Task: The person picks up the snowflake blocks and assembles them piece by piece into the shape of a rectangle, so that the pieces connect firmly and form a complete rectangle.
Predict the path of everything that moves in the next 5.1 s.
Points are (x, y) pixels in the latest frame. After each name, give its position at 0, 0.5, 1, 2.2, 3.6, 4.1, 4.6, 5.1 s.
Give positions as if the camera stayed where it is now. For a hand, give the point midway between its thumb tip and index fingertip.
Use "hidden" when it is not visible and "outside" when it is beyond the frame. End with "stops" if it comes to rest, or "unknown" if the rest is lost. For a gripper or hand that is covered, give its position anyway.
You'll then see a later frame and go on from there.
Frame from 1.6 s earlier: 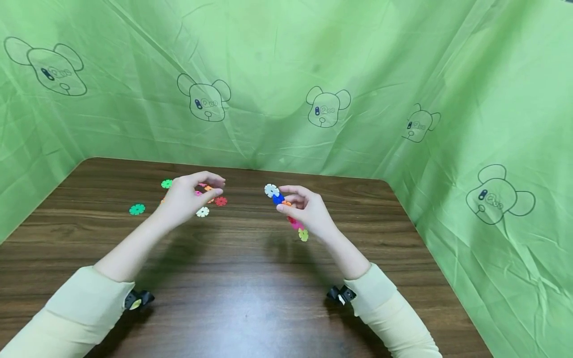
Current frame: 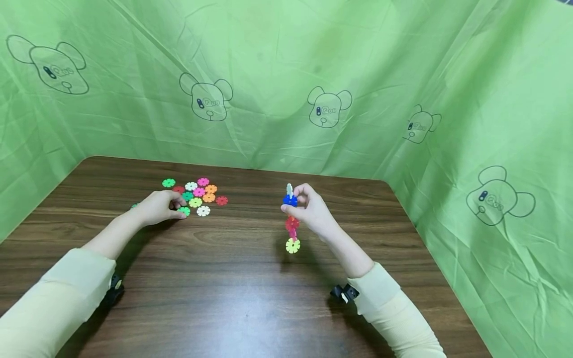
multicolored snowflake block chain: (290, 203) (291, 203) (292, 203) (291, 215) (280, 209) stops
light green snowflake block: (184, 211) (185, 210) (184, 210) (232, 186) (264, 187) (267, 192) stops
left hand: (181, 212) (182, 212) (181, 208) (230, 183) (262, 184) (263, 191) stops
right hand: (286, 204) (287, 204) (287, 204) (284, 204) (270, 209) stops

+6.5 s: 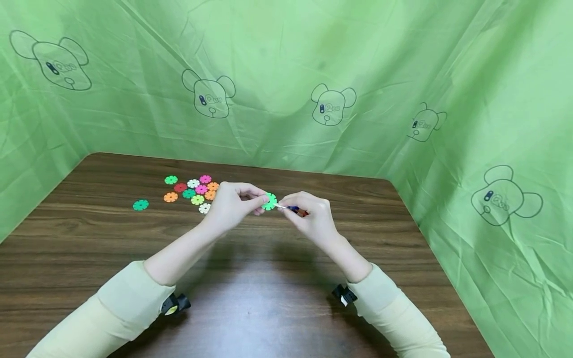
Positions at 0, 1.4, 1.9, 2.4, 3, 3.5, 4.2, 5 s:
multicolored snowflake block chain: (295, 209) (290, 219) (285, 218) (282, 216) (282, 215) (282, 217) (284, 215) (278, 213)
light green snowflake block: (269, 202) (291, 195) (288, 196) (285, 197) (283, 196) stops
white snowflake block: (204, 209) (204, 209) (204, 209) (206, 211) (206, 213) (208, 200) (232, 195) (258, 191)
left hand: (268, 199) (211, 193) (201, 208) (201, 212) (200, 211) (203, 198) (228, 191) (254, 186)
right hand: (278, 208) (285, 200) (284, 201) (286, 195) (284, 195) stops

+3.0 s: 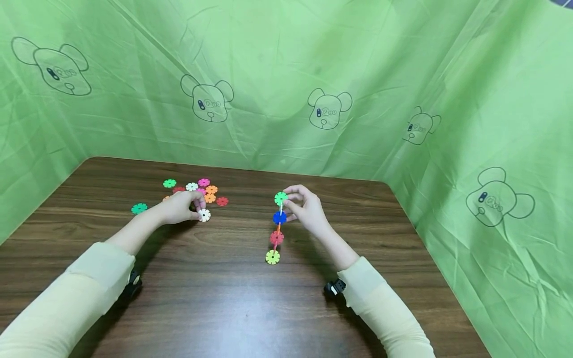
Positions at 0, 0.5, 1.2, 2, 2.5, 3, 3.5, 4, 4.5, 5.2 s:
multicolored snowflake block chain: (280, 218) (280, 219) (282, 218) (276, 216) (271, 214) (267, 208) (269, 208) (271, 209) (275, 212) (286, 213)
white snowflake block: (204, 215) (206, 203) (230, 197) (256, 193) (259, 195) (261, 197) (262, 198) (263, 200) (265, 202) (274, 193)
left hand: (199, 214) (201, 201) (226, 194) (252, 189) (255, 191) (257, 193) (258, 194) (259, 196) (261, 199) (219, 184)

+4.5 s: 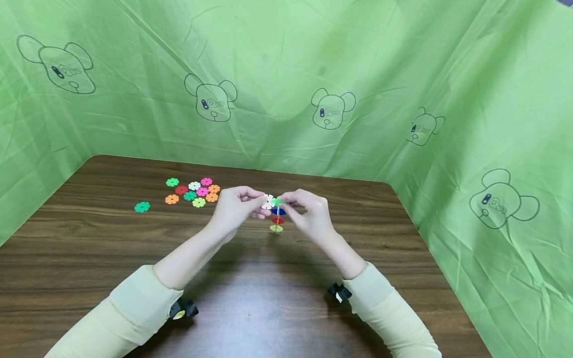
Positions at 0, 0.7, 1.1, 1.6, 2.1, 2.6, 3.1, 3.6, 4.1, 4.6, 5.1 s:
light green snowflake block: (277, 202) (289, 194) (291, 193) (291, 194) (286, 196) (288, 195) (288, 198) (287, 198) stops
white snowflake block: (269, 202) (277, 194) (280, 192) (280, 195) (277, 197) (276, 197) (277, 198) (274, 199) (274, 198) stops
dark green snowflake block: (142, 207) (142, 207) (142, 207) (142, 207) (142, 207) (145, 206) (147, 204) (171, 192) (204, 185) (233, 186) (253, 195)
left hand: (264, 198) (222, 183) (187, 185) (153, 192) (137, 202) (137, 206) (139, 203) (164, 190) (198, 184) (228, 187) (249, 194)
right hand: (279, 203) (289, 191) (291, 191) (291, 192) (283, 195) (281, 197) (279, 201) (276, 201) (275, 201) stops

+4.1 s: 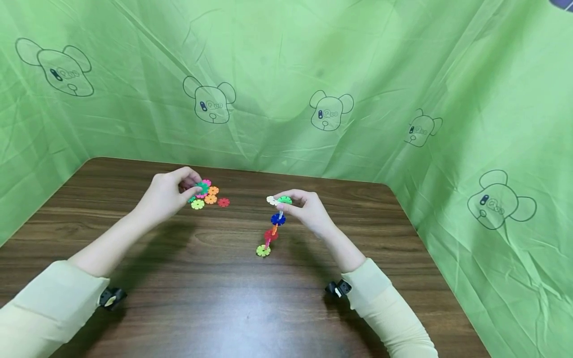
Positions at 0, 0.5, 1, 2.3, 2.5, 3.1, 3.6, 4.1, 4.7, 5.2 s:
dark green snowflake block: (202, 188) (232, 189) (251, 198) (257, 201) (258, 202) (260, 205) (262, 205) (266, 202) stops
left hand: (197, 187) (227, 189) (248, 196) (254, 201) (254, 202) (257, 206) (255, 204) (227, 194) (200, 200) (194, 202)

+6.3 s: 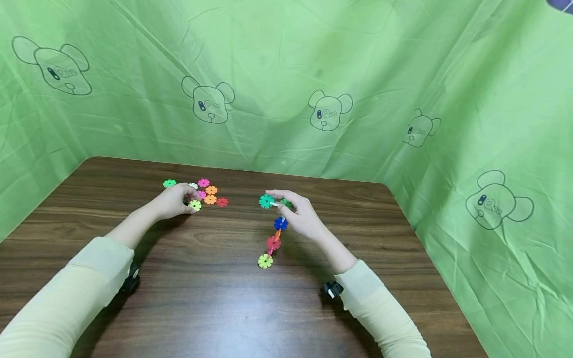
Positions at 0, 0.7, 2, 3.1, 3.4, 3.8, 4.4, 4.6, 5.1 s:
light green snowflake block: (286, 203) (286, 205) (282, 205) (284, 212) (285, 213) (287, 208) (295, 204) stops
white snowflake block: (276, 204) (276, 204) (270, 204) (272, 210) (273, 210) (276, 205) (284, 204) (287, 205) (289, 205)
dark green snowflake block: (266, 201) (266, 201) (259, 202) (261, 206) (262, 208) (265, 205) (274, 201) (276, 201) (279, 203)
yellow snowflake block: (195, 206) (203, 199) (242, 200) (248, 205) (250, 207) (251, 205) (260, 199) (262, 199) (266, 200)
left hand: (193, 207) (201, 195) (240, 194) (247, 199) (249, 202) (245, 196) (209, 189) (198, 193) (182, 199)
right hand: (270, 199) (266, 203) (261, 204) (260, 213) (262, 214) (266, 208) (276, 202) stops

